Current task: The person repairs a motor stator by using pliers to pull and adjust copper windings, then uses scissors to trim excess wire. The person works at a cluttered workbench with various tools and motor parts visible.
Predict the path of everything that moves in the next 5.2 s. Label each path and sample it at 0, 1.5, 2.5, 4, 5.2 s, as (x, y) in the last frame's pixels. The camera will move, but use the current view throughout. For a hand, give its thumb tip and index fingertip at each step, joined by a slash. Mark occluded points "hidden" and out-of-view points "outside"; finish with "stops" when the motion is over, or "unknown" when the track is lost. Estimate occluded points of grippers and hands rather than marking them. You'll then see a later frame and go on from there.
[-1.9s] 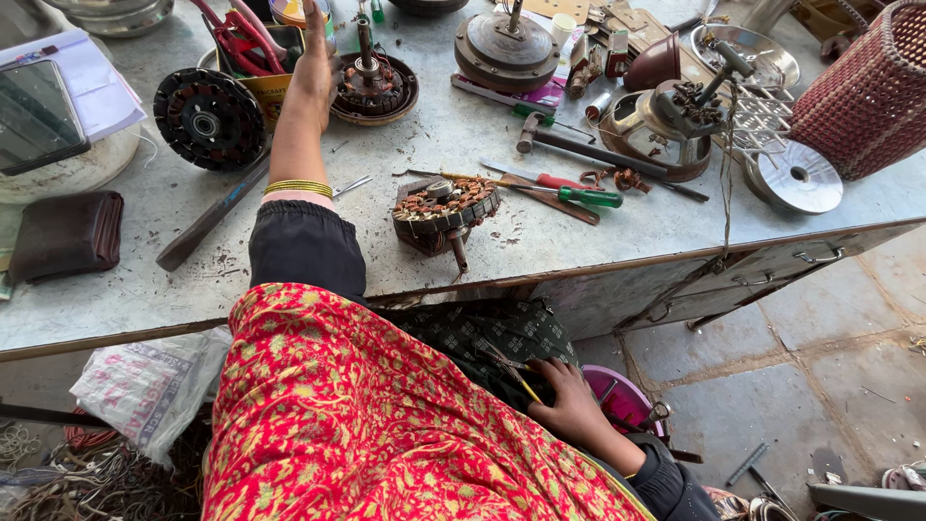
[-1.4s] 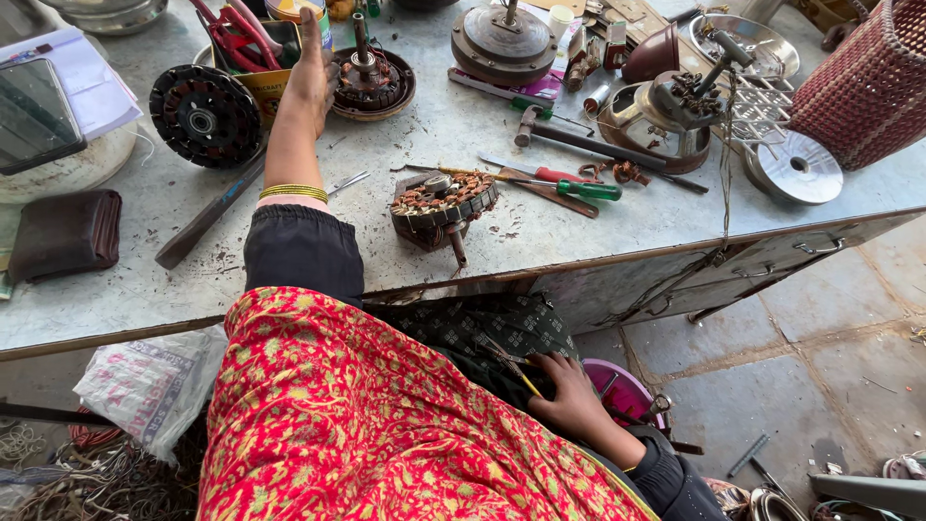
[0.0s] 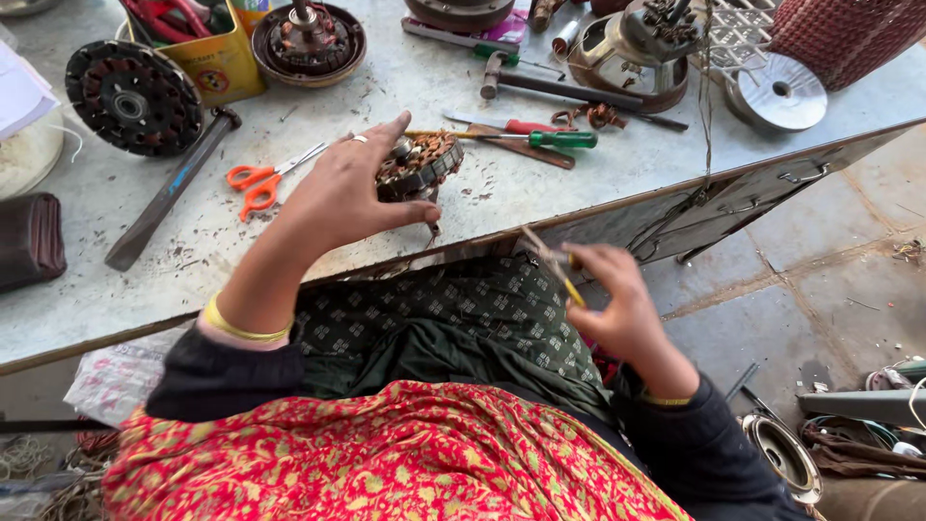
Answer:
large orange-handled scissors: hidden hidden (578, 20) (578, 37) (528, 305)
long-nose pliers with yellow and red handles: (556, 268) (484, 186) (513, 123) stops
red-handled wire cutters: hidden hidden (558, 36) (495, 74) (495, 74)
left hand: (433, 214)/(398, 113) (414, 182)/(405, 129) (416, 195)/(379, 139) (412, 206)/(385, 145) (486, 307)/(484, 257)
right hand: (575, 307)/(573, 249) (510, 229)/(528, 171) (555, 64)/(568, 53) (579, 53)/(565, 50) (545, 293)/(521, 277)

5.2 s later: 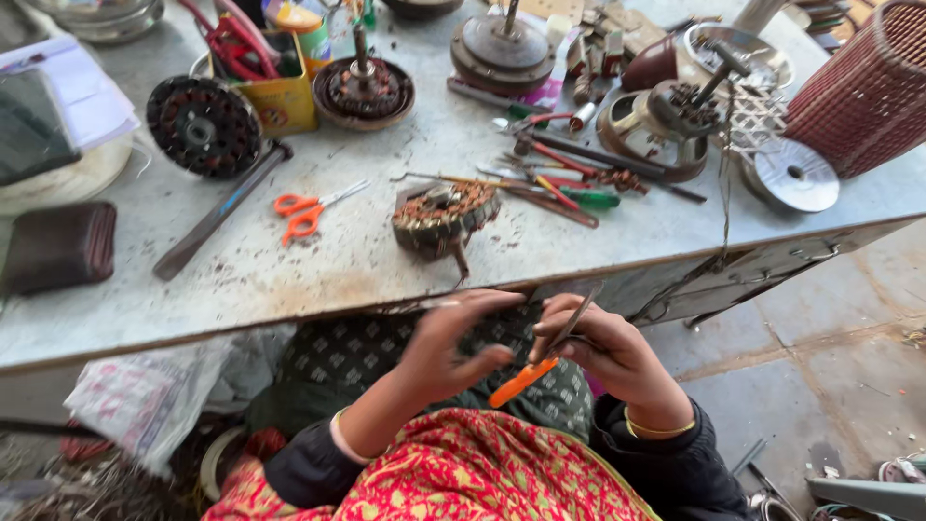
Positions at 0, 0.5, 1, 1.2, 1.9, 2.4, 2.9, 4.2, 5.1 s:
large orange-handled scissors: (547, 355) (504, 330) (493, 313) (506, 314) (532, 308) (522, 316) (522, 313) (512, 317) (515, 318)
left hand: (505, 353)/(506, 305) (511, 354)/(518, 332) (498, 355)/(500, 309) (497, 356)/(497, 309) (284, 283)/(237, 213) (320, 279)/(265, 213) (336, 279)/(281, 216) (352, 281)/(310, 220) (331, 278)/(289, 218)
right hand: (563, 345)/(541, 328) (525, 367)/(543, 325) (505, 370)/(517, 323) (510, 377)/(509, 339) (540, 372)/(526, 343) (534, 379)/(518, 351) stops

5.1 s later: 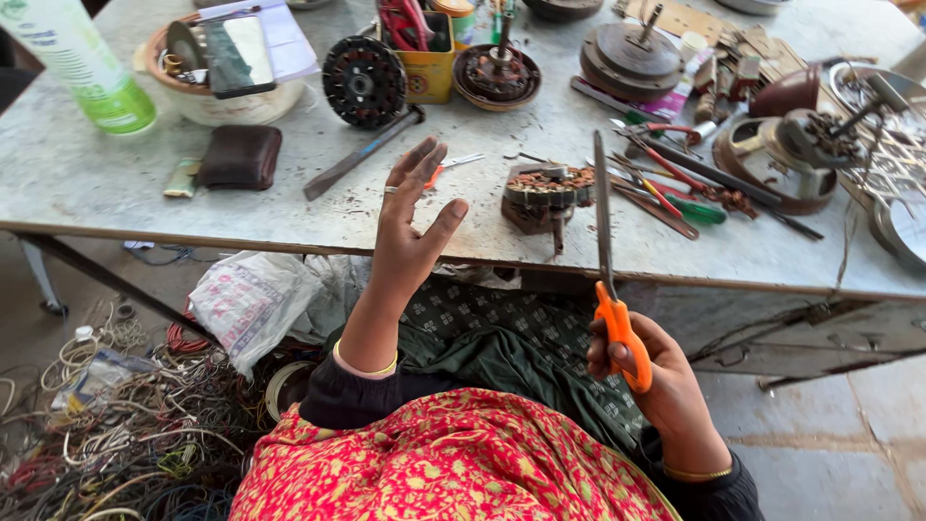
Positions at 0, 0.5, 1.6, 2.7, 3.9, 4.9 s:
left hand: (467, 206)/(445, 150) (440, 194)/(410, 138) (412, 182)/(364, 127) (428, 188)/(394, 133) (434, 188)/(403, 134) (435, 191)/(404, 138)

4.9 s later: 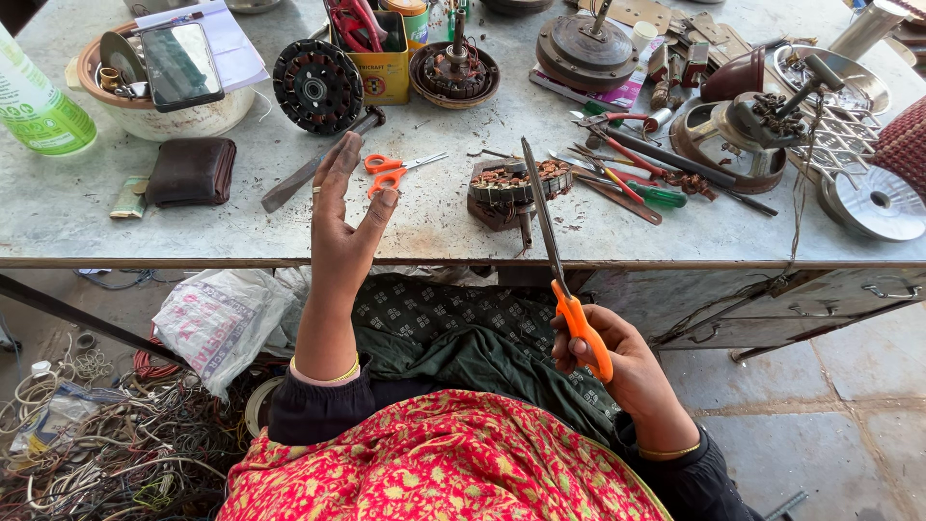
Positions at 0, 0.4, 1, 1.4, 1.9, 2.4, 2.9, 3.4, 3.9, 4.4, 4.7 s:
large orange-handled scissors: (561, 287) (559, 287) (558, 289) (555, 288) (508, 310) (492, 326) (483, 331) (480, 333) (487, 332) (719, 278) (548, 311)
left hand: (393, 192)/(358, 140) (397, 194)/(362, 141) (399, 196)/(364, 143) (398, 196)/(366, 144) (399, 191)/(343, 129) (401, 198)/(345, 137) (403, 198)/(350, 136) (406, 200)/(357, 139) (408, 202)/(365, 142) (402, 204)/(361, 149) (415, 209)/(371, 151)
right hand: (575, 341)/(559, 322) (573, 341)/(557, 322) (573, 343)/(555, 323) (571, 344)/(554, 324) (528, 358)/(509, 344) (514, 374)/(497, 363) (506, 376)/(492, 367) (504, 381)/(489, 370) (511, 376)/(494, 364) (722, 337)/(692, 310) (569, 372)/(543, 347)

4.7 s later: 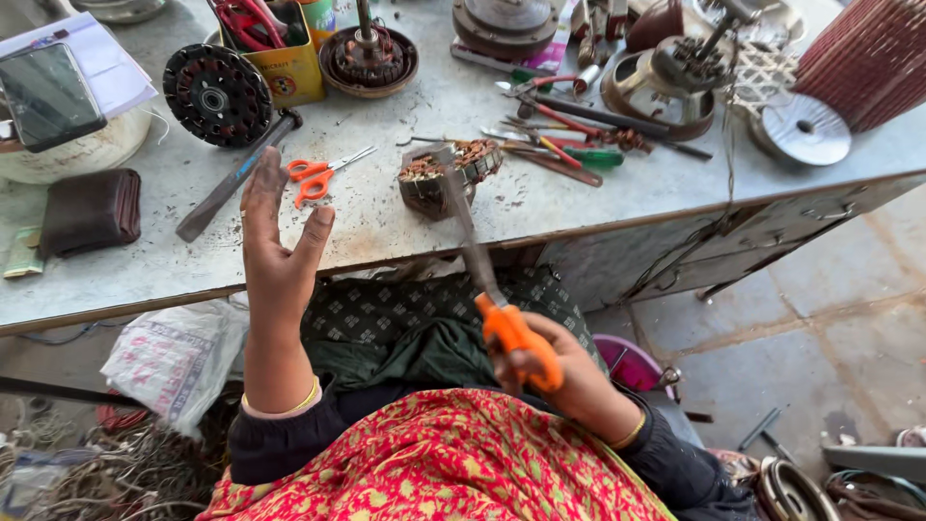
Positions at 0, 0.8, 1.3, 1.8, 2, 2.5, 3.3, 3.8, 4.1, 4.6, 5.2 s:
large orange-handled scissors: (489, 297) (470, 318) (466, 317) (466, 314) (465, 313) (461, 308) (606, 219) (602, 222) (549, 248) (545, 247) (594, 231)
left hand: (330, 214)/(272, 159) (331, 212)/(277, 157) (332, 212)/(279, 159) (336, 213)/(283, 159) (333, 213)/(281, 159) (332, 214)/(281, 159) (334, 214)/(285, 161) (335, 217)/(288, 164) (334, 219)/(287, 166) (362, 225)/(313, 169) (458, 219)/(412, 144)
right hand: (516, 355)/(491, 333) (494, 374)/(475, 354) (492, 374)/(472, 356) (491, 369)/(472, 353) (490, 368)/(471, 350) (490, 364)/(472, 347) (624, 267)/(587, 260) (615, 273)/(580, 262) (563, 309)/(542, 286) (557, 302)/(538, 284) (613, 287)/(623, 254)

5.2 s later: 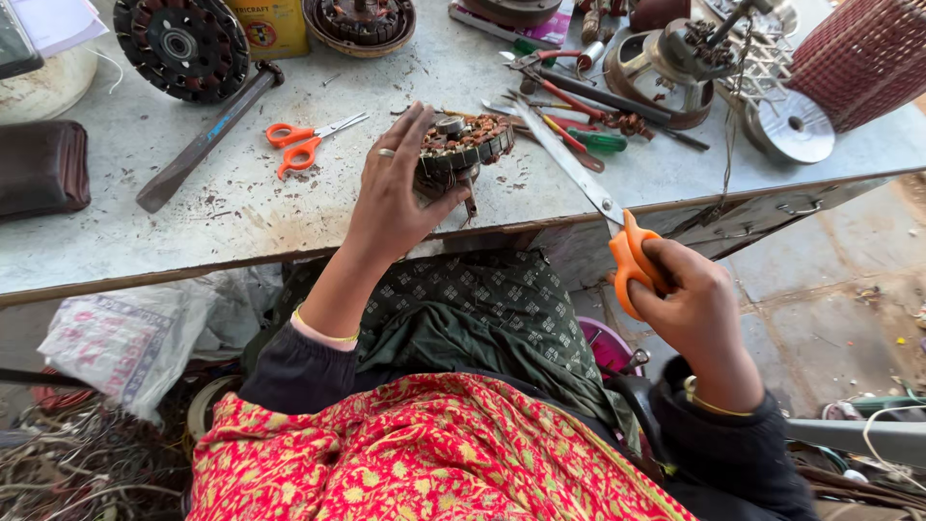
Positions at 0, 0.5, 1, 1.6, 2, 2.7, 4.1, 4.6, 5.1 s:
motor stator with copper windings: (463, 145) (455, 140) (450, 145) (453, 143) (431, 147) (431, 147) (454, 148) (453, 139) (454, 140)
large orange-handled scissors: (613, 217) (621, 213) (631, 198) (642, 161) (582, 189) (582, 238) (623, 187) (643, 174) (661, 148)
left hand: (468, 196)/(424, 109) (465, 170)/(441, 104) (470, 175)/(434, 96) (470, 175)/(457, 109) (446, 181)/(448, 146) (433, 237)/(452, 189) (464, 177)/(456, 114) (463, 176)/(460, 119) (464, 179)/(469, 130)
right hand: (630, 278)/(643, 243) (645, 274)/(665, 247) (664, 262)/(687, 229) (702, 222)/(726, 171) (648, 259)/(665, 197) (608, 306)/(636, 258) (664, 242)/(681, 210) (704, 227)/(720, 198) (726, 193)/(743, 159)

